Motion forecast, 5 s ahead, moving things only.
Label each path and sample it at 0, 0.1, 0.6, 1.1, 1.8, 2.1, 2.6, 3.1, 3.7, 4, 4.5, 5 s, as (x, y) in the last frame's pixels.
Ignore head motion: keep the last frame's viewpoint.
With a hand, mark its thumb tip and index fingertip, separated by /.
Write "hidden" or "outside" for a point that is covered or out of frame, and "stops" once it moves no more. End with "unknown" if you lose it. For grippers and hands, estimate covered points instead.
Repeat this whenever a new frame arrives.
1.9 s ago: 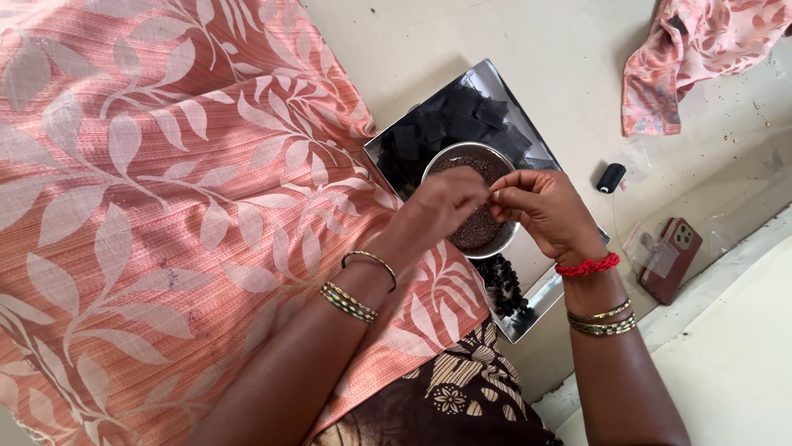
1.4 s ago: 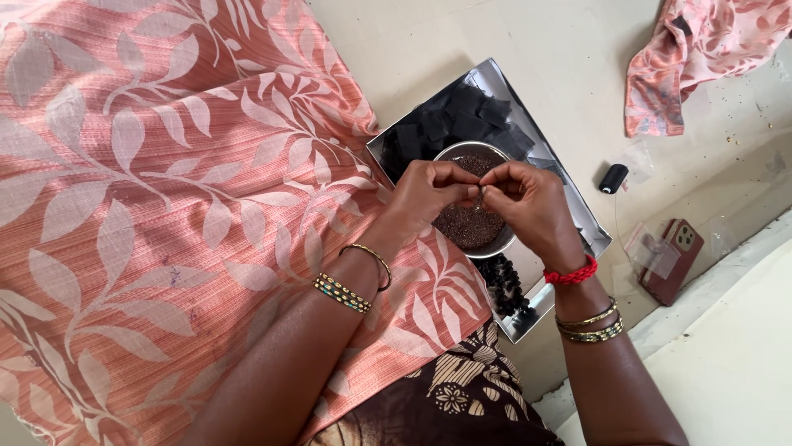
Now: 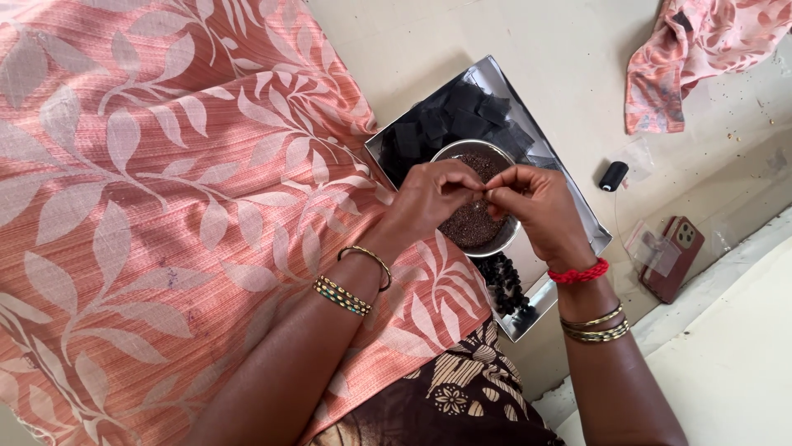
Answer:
small black fabric piece: (484, 196) (489, 198) (479, 196) (487, 200) (577, 229) hidden hidden hidden hidden hidden hidden hidden
small black fabric piece: hidden hidden hidden hidden hidden hidden (447, 121) (440, 162) (434, 181) (434, 193) (440, 194) (449, 192)
left hand: (479, 193)/(480, 189) (482, 199)/(487, 196) (474, 187)/(478, 187) (479, 208)/(479, 201) (465, 199)/(463, 183) (435, 178)/(436, 172) (433, 178)/(433, 171) (438, 155)/(441, 152) (432, 168)/(438, 164) (431, 177)/(435, 177) (436, 184)/(443, 179) (447, 188)/(460, 187)
right hand: (493, 192)/(487, 189) (499, 191)/(493, 190) (484, 197)/(482, 193) (492, 193)/(488, 194) (585, 226)/(581, 221) (509, 165)/(505, 159) (447, 125)/(452, 115) (453, 153)/(454, 146) (455, 212)/(455, 197) (460, 225)/(453, 213) (483, 192)/(475, 187) (473, 190)/(456, 187)

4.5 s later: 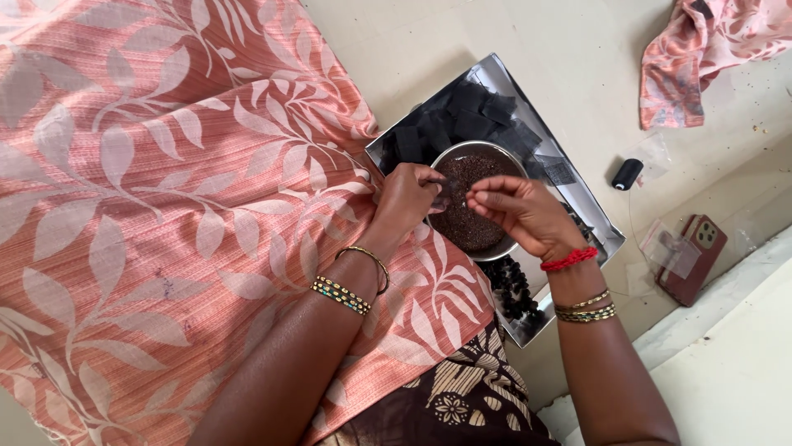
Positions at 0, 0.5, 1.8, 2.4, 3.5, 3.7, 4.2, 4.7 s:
small black fabric piece: (442, 196) (450, 194) (456, 194) stops
left hand: (437, 186)/(445, 180) (449, 189)/(462, 189) (452, 190)/(465, 187) (453, 188)/(463, 185) stops
right hand: (484, 193)/(476, 188) (473, 192)/(456, 188) (493, 201)/(488, 194) (480, 190)/(474, 185) (483, 194)/(478, 183) (469, 192)/(463, 180) (495, 196)/(489, 187) (475, 196)/(470, 187)

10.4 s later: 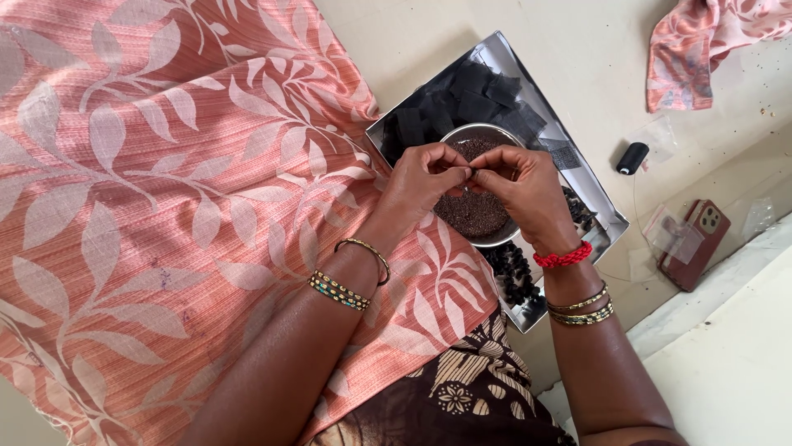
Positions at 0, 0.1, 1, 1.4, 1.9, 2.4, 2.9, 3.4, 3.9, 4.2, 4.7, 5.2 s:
small black fabric piece: (471, 175) (471, 175) (475, 180) (477, 181) (478, 184) (488, 180) (473, 176) (480, 175) (489, 176) (494, 180) (483, 181) (492, 182)
left hand: (468, 170)/(466, 171) (468, 170)/(466, 173) (471, 174)/(475, 173) (474, 179)/(475, 178) (475, 182)/(476, 177) (484, 184)/(483, 181) (469, 163)/(473, 176) (480, 171)/(476, 176) (475, 180)/(479, 169) (489, 183)/(494, 174) (478, 175)/(485, 174) (486, 184)/(493, 169)
right hand: (475, 174)/(470, 168) (474, 175)/(468, 169) (481, 177)/(475, 175) (482, 176)/(479, 176) (483, 179)/(478, 179) (496, 171)/(494, 176) (480, 181)/(483, 176) (482, 175)/(482, 172) (495, 177)/(493, 175) (499, 174)/(500, 174) (489, 181)/(489, 178) (502, 172)/(499, 173)

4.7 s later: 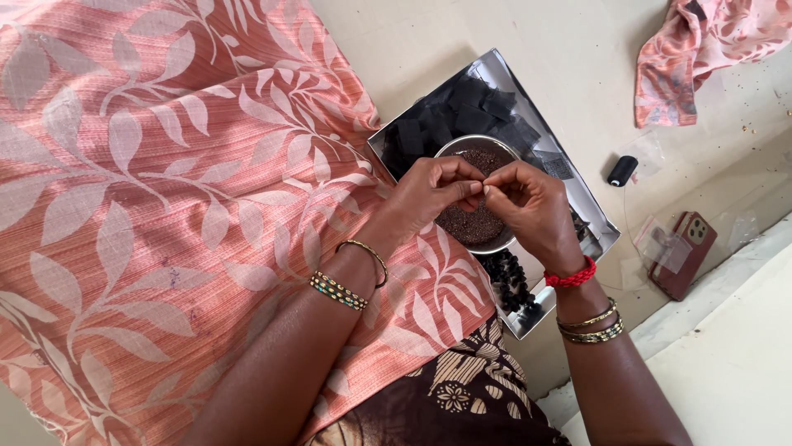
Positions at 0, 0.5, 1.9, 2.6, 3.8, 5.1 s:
small black fabric piece: (483, 191) (491, 192) (563, 202) hidden hidden hidden
small black fabric piece: hidden hidden hidden (436, 129) (447, 182) (454, 190)
left hand: (478, 185)/(484, 185) (485, 193)/(492, 180) (458, 197)/(456, 181) (455, 210)/(453, 200) (435, 173)/(444, 172) (450, 187)/(460, 188)
right hand: (488, 191)/(488, 188) (501, 183)/(498, 184) (569, 203)/(570, 195) (436, 135)/(444, 123) (460, 224)/(451, 214) (474, 190)/(467, 185)

